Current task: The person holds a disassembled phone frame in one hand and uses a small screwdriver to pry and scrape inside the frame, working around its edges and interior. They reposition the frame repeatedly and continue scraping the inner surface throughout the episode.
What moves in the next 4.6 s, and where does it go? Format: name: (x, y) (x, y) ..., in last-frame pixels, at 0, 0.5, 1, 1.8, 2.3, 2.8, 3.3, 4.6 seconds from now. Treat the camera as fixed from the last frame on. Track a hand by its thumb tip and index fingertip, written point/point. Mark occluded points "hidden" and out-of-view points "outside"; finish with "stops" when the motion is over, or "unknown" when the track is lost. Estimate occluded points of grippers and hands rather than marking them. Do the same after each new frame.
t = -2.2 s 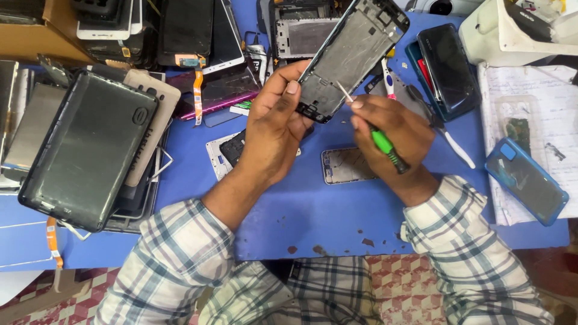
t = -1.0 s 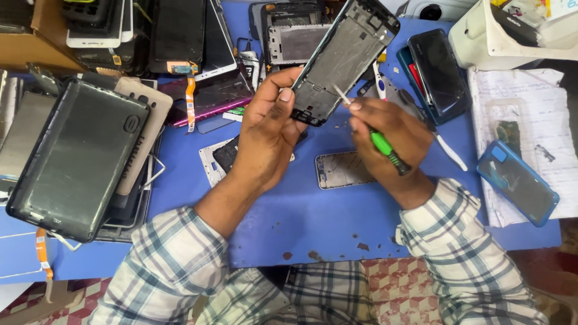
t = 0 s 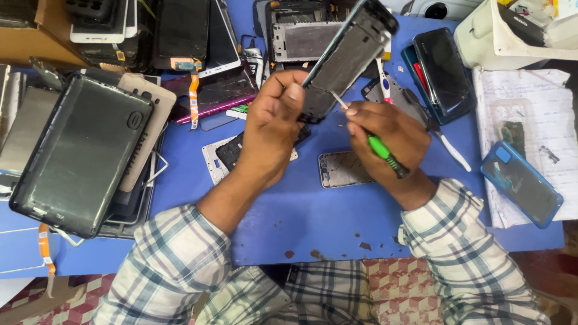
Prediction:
disassembled phone frame with gray metal plate: (347, 60) (334, 65) (340, 66) (336, 69) (333, 69) (334, 69) (337, 67) (339, 70)
left hand: (300, 89)/(311, 80) (309, 96)/(302, 80) (312, 97)/(317, 71) (310, 96)/(317, 73) (309, 96)/(316, 75) (310, 97)/(315, 73) stops

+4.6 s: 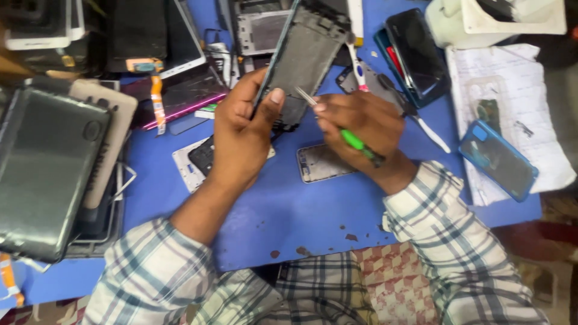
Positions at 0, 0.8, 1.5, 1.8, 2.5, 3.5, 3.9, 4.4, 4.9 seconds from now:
green-handled screwdriver: (349, 137) (336, 141) (338, 147) (341, 147) (346, 140) (356, 136) stops
right hand: (320, 116)/(321, 108) (311, 120)/(312, 110) (311, 124)/(311, 115) (314, 126)/(315, 119) (320, 118)/(323, 115) (321, 118)/(324, 113) (322, 118)/(324, 113) (321, 118)/(323, 112) (325, 119)/(328, 112)

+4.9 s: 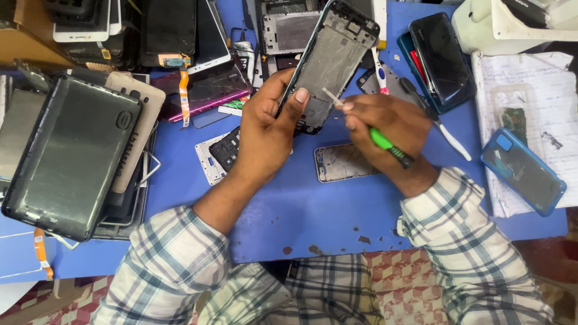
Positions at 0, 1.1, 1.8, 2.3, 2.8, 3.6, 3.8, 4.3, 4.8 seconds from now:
green-handled screwdriver: (377, 137) (370, 142) (369, 143) (377, 139) (377, 136) (365, 144) (368, 143) (378, 144) (389, 145)

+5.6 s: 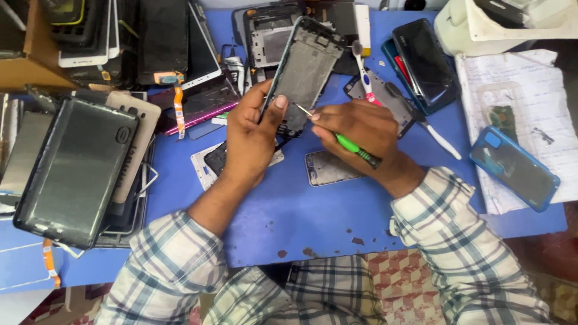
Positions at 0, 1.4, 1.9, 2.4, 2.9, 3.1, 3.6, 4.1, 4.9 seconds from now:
disassembled phone frame with gray metal plate: (302, 76) (266, 69) (269, 76) (271, 78) (294, 83) (308, 84) (301, 86) (302, 90) (306, 102)
green-handled screwdriver: (345, 143) (306, 97) (286, 109) stops
white-handled brush with dark head: (427, 126) (427, 126) (428, 132) (429, 138) (410, 137) (401, 137) (373, 137) (375, 138) hidden
left hand: (285, 98)/(289, 80) (252, 83)/(255, 70) (257, 85)/(259, 71) (259, 87)/(260, 74) (276, 96)/(283, 82) (285, 102)/(296, 85) (273, 98)/(286, 87) (278, 100)/(289, 90) (282, 105)/(293, 97)
right hand: (319, 123)/(321, 117) (315, 120)/(332, 103) (349, 87)/(371, 80) (382, 105)/(400, 95) (332, 94)/(321, 76) (323, 102)/(310, 87) (309, 110)/(312, 119) (311, 114)/(302, 112) (324, 88)/(331, 100)

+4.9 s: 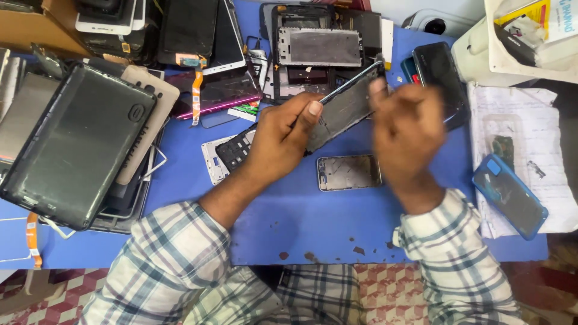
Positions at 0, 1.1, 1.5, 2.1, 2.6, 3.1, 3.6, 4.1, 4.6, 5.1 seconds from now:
disassembled phone frame with gray metal plate: (343, 107) (343, 82) (335, 94) (356, 119) (359, 107) (357, 113) (345, 116) (346, 114) (353, 118) (347, 110)
left hand: (320, 105)/(328, 99) (314, 100)/(323, 85) (313, 98)/(316, 96) (348, 149)/(354, 111) (347, 146)/(344, 142) (345, 144)/(345, 138) (342, 148)/(348, 114) (340, 145)/(345, 116) (340, 146)/(350, 113) (337, 140)/(343, 112)
right hand: (364, 95)/(370, 108) (360, 105)/(362, 109) (363, 103)/(365, 107) (367, 114)/(363, 102) (360, 120)/(358, 115) (377, 104)/(381, 104) (366, 113)/(369, 111) (356, 122)/(358, 127) (372, 112)/(371, 106) (357, 123)/(352, 119)

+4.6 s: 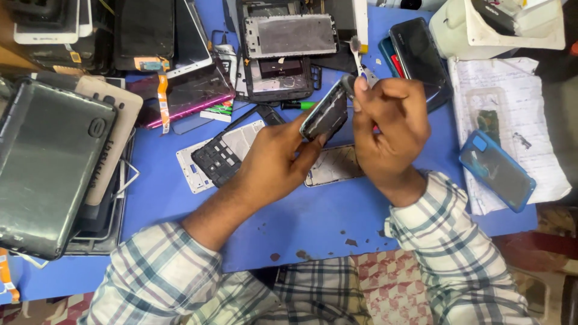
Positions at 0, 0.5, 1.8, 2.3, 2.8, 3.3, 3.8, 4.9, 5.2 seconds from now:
disassembled phone frame with gray metal plate: (327, 112) (320, 104) (305, 84) (303, 85) (299, 88) (309, 91) (314, 99) (313, 100) (308, 79)
white-handled brush with dark head: (354, 89) hidden hidden hidden (322, 101) hidden hidden hidden hidden
left hand: (317, 142)/(324, 107) (313, 136)/(316, 107) (296, 105)/(304, 106) (291, 102)/(297, 85) (284, 99)/(293, 99) (275, 103)/(285, 125) (281, 100)/(302, 118) (284, 101)/(303, 118) (267, 93)/(296, 98)
right hand: (345, 105)/(342, 99) (331, 118)/(324, 115) (337, 100)/(335, 91) (330, 101)/(326, 94) (333, 103)/(333, 97) (337, 102)/(337, 101) (334, 101)/(337, 98) (337, 97)/(342, 100) (328, 106)/(330, 101)

